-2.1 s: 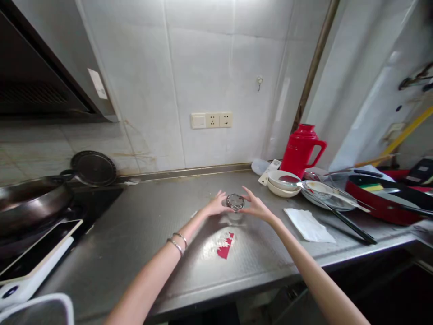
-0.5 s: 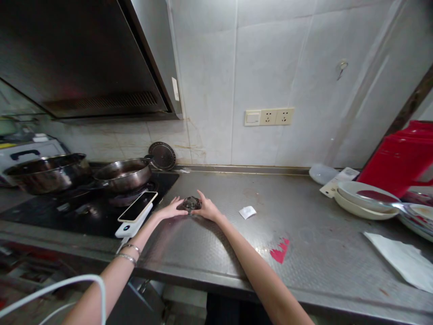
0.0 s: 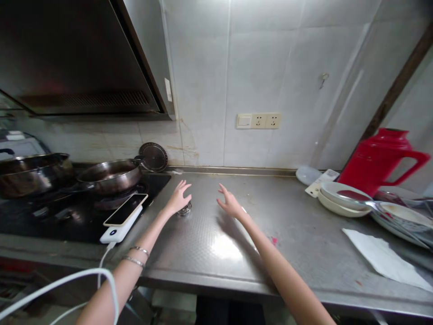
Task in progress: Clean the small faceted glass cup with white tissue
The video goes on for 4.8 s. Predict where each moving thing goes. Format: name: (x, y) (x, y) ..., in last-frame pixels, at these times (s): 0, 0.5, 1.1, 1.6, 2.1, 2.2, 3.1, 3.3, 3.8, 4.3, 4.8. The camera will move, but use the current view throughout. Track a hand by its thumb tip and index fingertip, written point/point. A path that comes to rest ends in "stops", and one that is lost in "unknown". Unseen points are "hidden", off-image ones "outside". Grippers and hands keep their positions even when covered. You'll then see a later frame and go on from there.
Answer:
small folded white tissue: (244, 210) (244, 210) (244, 210) (243, 209) (243, 209) (243, 209) (250, 203) (251, 203) (227, 215) (183, 214) (180, 213)
left hand: (190, 195)/(191, 185) (230, 202)/(230, 197) (230, 203)/(230, 199) (246, 217)/(242, 208) (244, 217)/(242, 209) (244, 216)/(242, 209) (249, 206)/(248, 200) (250, 210)/(248, 201) (218, 220)/(221, 213) (178, 218)/(177, 214) (184, 216)/(179, 206)
right hand: (218, 200)/(219, 184) (267, 207)/(266, 193) (267, 209)/(263, 202) (267, 208)/(263, 205) (267, 208)/(263, 204) (268, 208)/(263, 204) (255, 211)/(250, 194) (257, 207)/(251, 197) (235, 216)/(231, 212) (194, 211)/(192, 211) (192, 210)/(191, 207)

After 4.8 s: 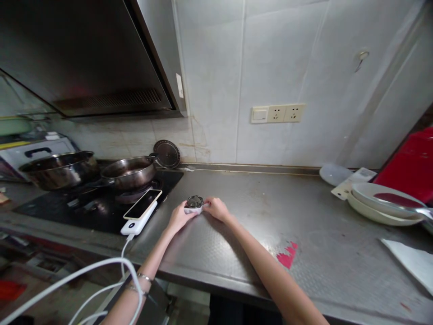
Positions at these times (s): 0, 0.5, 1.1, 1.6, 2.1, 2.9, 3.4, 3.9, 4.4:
small faceted glass cup: (194, 203) (195, 203) (207, 199) (258, 200) (264, 207) (266, 209) stops
small folded white tissue: (193, 210) (195, 210) (206, 208) (255, 208) (260, 215) (259, 218) (260, 218) (262, 216) (266, 205)
left hand: (196, 213)/(191, 203) (196, 213)/(193, 203) (206, 210)/(205, 199) (255, 211)/(253, 200) (260, 218)/(258, 207) (260, 221)/(258, 209) (259, 221)/(257, 205) (254, 213)/(249, 195) (268, 208)/(263, 201)
right hand: (204, 208)/(203, 204) (198, 214)/(197, 200) (211, 209)/(209, 196) (261, 211)/(258, 197) (266, 220)/(265, 204) (267, 223)/(264, 205) (268, 223)/(265, 204) (273, 213)/(275, 216) (276, 205)/(275, 206)

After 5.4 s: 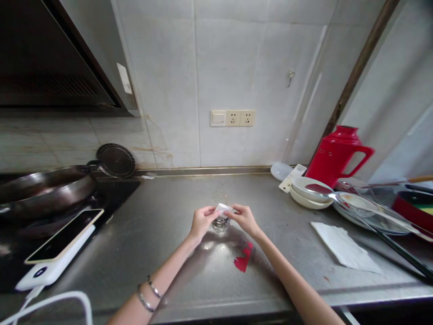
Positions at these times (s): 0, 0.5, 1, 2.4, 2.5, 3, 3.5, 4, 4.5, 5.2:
small folded white tissue: (224, 209) (223, 201) (221, 214) (225, 219) (222, 217) (223, 219) (220, 216) (219, 217) (218, 214) (219, 212)
left hand: (223, 211)/(221, 208) (220, 211)/(214, 201) (224, 229)/(219, 208) (224, 229)/(220, 209) (224, 230)/(220, 210) (225, 229)/(220, 210) (224, 229)/(220, 211) (225, 229)/(220, 210) (224, 229)/(220, 211) (221, 227)/(219, 202)
right hand: (225, 212)/(225, 211) (226, 204)/(223, 206) (231, 221)/(226, 223) (229, 223)/(225, 224) (226, 223)/(225, 225) (232, 224)/(225, 223) (224, 224)/(223, 224) (229, 223)/(225, 223) (223, 225)/(222, 219) (231, 219)/(222, 219)

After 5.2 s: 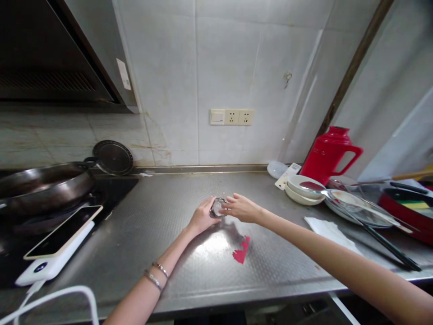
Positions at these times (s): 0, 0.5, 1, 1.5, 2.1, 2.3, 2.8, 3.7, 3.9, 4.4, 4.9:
small faceted glass cup: (218, 208) (217, 204) (217, 200) (215, 208) (209, 200) (210, 198) (210, 214) (209, 201) (213, 203) (213, 211) (211, 203)
small folded white tissue: (219, 208) (217, 206) (219, 203) (217, 210) (206, 204) (208, 201) (212, 218) (206, 205) (211, 207) (215, 214) (209, 207)
left hand: (220, 222)/(218, 199) (217, 215)/(214, 194) (200, 190)/(206, 189) (217, 193)/(221, 200) (202, 190)/(212, 191) (203, 190)/(212, 189) (211, 195)/(219, 207) (202, 193)/(212, 195) (207, 194)/(215, 191) (214, 197)/(215, 205) (204, 194)/(213, 197)
right hand: (230, 215)/(221, 214) (226, 212)/(223, 212) (226, 205)/(228, 208) (225, 210)/(227, 212) (212, 215)/(207, 209) (215, 211)/(207, 206) (219, 217)/(223, 218) (211, 215)/(204, 211) (222, 215)/(212, 211) (222, 214)/(225, 215) (217, 221)/(209, 212)

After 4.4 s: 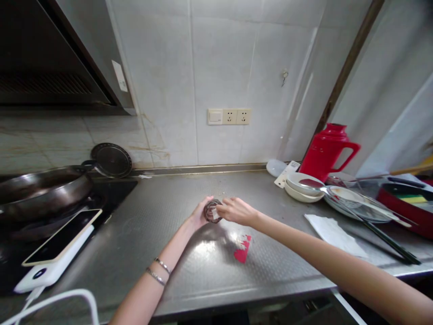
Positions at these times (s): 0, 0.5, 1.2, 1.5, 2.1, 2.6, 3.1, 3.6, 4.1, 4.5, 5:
small faceted glass cup: (213, 211) (211, 203) (211, 217) (212, 208) (212, 203) (214, 211) (209, 203) (213, 202) (213, 205) (210, 202) (215, 210)
small folded white tissue: (215, 214) (209, 207) (215, 221) (214, 211) (210, 208) (216, 214) (206, 206) (211, 206) (214, 209) (207, 207) (218, 215)
left hand: (214, 197)/(215, 205) (203, 194)/(212, 197) (213, 197)/(219, 207) (211, 195)/(215, 200) (206, 195)/(215, 197) (214, 196)/(220, 203) unknown
right hand: (223, 213)/(225, 215) (217, 221)/(209, 213) (223, 222)/(223, 223) (224, 212)/(222, 212) (212, 217)/(209, 214) (225, 216)/(224, 218) (212, 217)/(206, 212) (219, 213)/(212, 211) (225, 213)/(221, 214) (209, 215)/(205, 211) (224, 215)/(223, 217)

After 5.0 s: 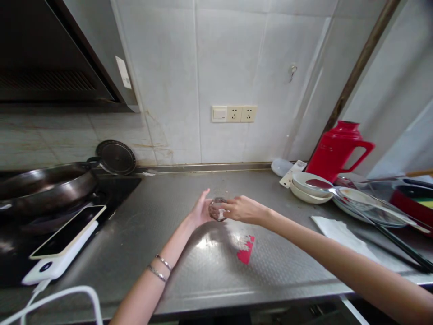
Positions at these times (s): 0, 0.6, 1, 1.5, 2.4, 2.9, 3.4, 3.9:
small faceted glass cup: (218, 209) (216, 201) (217, 200) (214, 210) (214, 202) (215, 202) (216, 208) (217, 208)
small folded white tissue: (221, 214) (215, 206) (213, 202) (217, 216) (213, 204) (214, 205) (231, 187) (227, 189)
left hand: (208, 189)/(220, 199) (209, 192)/(217, 195) (209, 193)/(218, 196) (210, 190)/(219, 202) (208, 192)/(213, 197) (210, 192)/(217, 198) (213, 196)/(225, 204) (214, 194)/(229, 210)
right hand: (228, 215)/(226, 216) (223, 215)/(216, 210) (215, 213)/(211, 209) (224, 216)/(226, 218) (214, 217)/(208, 217) (227, 212)/(217, 214) (234, 183)/(233, 183) (230, 192)/(226, 192)

